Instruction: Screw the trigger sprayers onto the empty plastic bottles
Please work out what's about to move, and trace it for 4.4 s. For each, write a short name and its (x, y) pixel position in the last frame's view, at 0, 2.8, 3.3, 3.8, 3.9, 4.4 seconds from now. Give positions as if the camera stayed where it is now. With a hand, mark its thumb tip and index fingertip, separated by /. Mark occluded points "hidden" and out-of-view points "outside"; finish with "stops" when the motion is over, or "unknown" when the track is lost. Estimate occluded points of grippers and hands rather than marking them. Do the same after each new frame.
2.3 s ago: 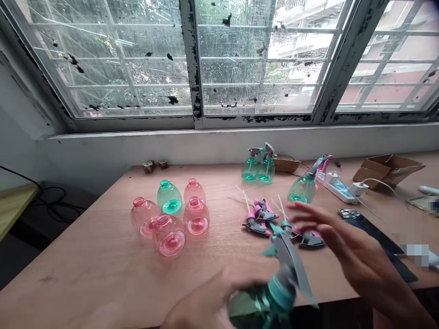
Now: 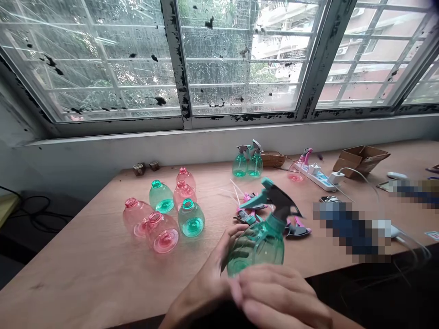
green plastic bottle: (256, 251) (141, 242) (143, 238) (147, 233) stops
pink plastic bottle: (296, 171) (295, 171) (275, 181) (240, 198) (226, 207) (214, 246)
teal and grey trigger sprayer: (278, 203) (268, 215) (268, 215) hidden hidden hidden
pink and grey trigger sprayer: (309, 154) (304, 155) (298, 170) (285, 202) (270, 208) (264, 227)
left hand: (244, 287)/(250, 229) (135, 236)/(120, 218) unknown
right hand: outside (299, 148)/(303, 146) unknown

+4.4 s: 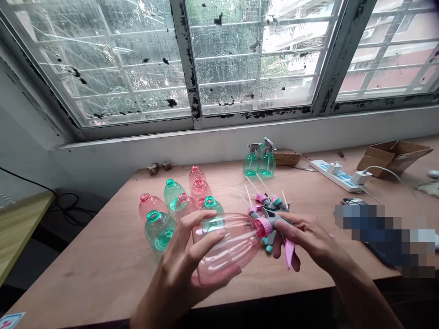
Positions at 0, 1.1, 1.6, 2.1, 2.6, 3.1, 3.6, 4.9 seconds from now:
pink plastic bottle: (225, 247) (213, 243) (72, 201) (110, 218) (135, 229) stops
green plastic bottle: (266, 165) (266, 165) (266, 165) (266, 165) (270, 149) (262, 289) (202, 272) (191, 229)
green plastic bottle: (250, 165) (250, 165) (250, 165) (250, 165) (250, 165) (250, 165) (250, 165) (244, 255)
pink and grey trigger sprayer: (279, 230) (275, 218) (287, 200) (281, 205) hidden hidden hidden hidden
teal and grey trigger sprayer: (268, 145) (268, 145) (268, 145) (268, 145) (279, 132) (302, 273) (329, 193) hidden
teal and grey trigger sprayer: (254, 148) (254, 148) (254, 148) (254, 148) (254, 148) (254, 148) (254, 148) (298, 260)
left hand: (230, 265)/(220, 229) (217, 262)/(197, 213) (69, 215)/(71, 216) unknown
right hand: (273, 229)/(271, 240) (277, 223)/(256, 224) (287, 203)/(283, 199) (271, 172)/(273, 164) (277, 136)/(283, 132) (282, 286)/(279, 286) (319, 196)/(312, 186) (291, 264)/(279, 266)

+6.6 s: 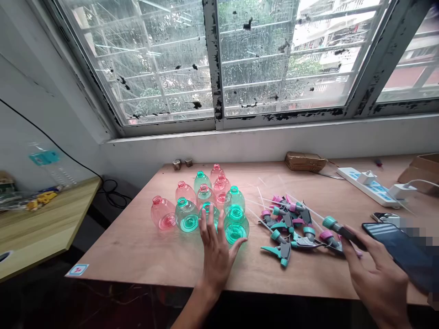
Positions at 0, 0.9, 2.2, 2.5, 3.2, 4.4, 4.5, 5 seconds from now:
left hand: (243, 236)/(223, 211) (277, 309)/(274, 265) (255, 260)/(254, 246) (254, 259)/(254, 243) (216, 232)/(212, 227) (262, 284)/(268, 262) stops
right hand: (342, 241)/(342, 226) (280, 231)/(273, 219) (227, 193)/(225, 189) (232, 192)/(231, 188) (236, 226)/(237, 201) (268, 262)/(260, 242) stops

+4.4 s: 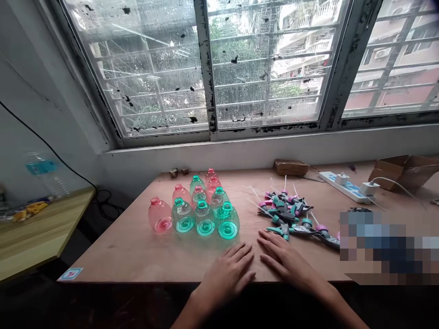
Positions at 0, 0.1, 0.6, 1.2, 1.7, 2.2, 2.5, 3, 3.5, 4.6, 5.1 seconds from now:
green plastic bottle: (228, 221) (228, 221) (228, 221) (228, 221) (240, 248) (245, 243) (238, 234) (238, 238) (235, 238) (252, 246) (253, 247)
teal and grey trigger sprayer: (282, 230) (282, 230) (282, 230) (282, 230) (282, 230) (274, 237) (278, 234) (305, 238) (305, 240) (312, 230) (299, 231)
left hand: (255, 277)/(260, 256) (254, 277)/(260, 257) (255, 278)/(260, 257) (242, 222)/(233, 201) (254, 257)/(237, 227) (257, 267)/(237, 223) (241, 245)/(230, 224) (226, 235)/(227, 224) (224, 239)/(218, 224) (255, 268)/(243, 228) (252, 271)/(241, 230)
right hand: (260, 258)/(253, 241) (260, 258)/(253, 241) (260, 259)/(253, 243) (262, 258)/(254, 246) (275, 240)/(273, 226) (271, 243)/(270, 237) (280, 238)/(275, 232) (316, 225)/(309, 228) (314, 224)/(308, 227) (319, 224)/(311, 222) (288, 243)/(289, 240)

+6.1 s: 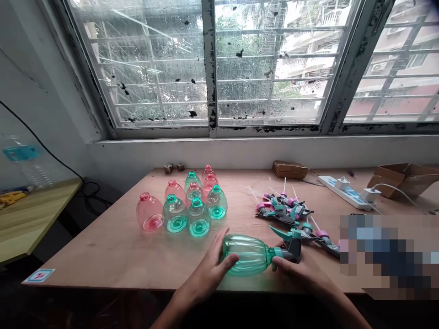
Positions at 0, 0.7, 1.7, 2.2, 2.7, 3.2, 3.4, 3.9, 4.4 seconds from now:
green plastic bottle: (246, 255) (251, 259) (253, 258) (257, 253) (257, 255) stops
teal and grey trigger sprayer: (289, 246) (298, 250) (300, 248) (303, 247) stops
left hand: (237, 253)/(228, 227) (245, 269)/(231, 230) (246, 274)/(230, 232) (245, 283)/(230, 230) (247, 291)/(232, 232) (242, 286)/(232, 233) (244, 291)/(229, 231) (245, 297)/(228, 231) (246, 296)/(231, 231)
right hand: (271, 255)/(274, 253) (280, 253)/(275, 256) (281, 251)/(280, 253) (284, 248)/(280, 249) stops

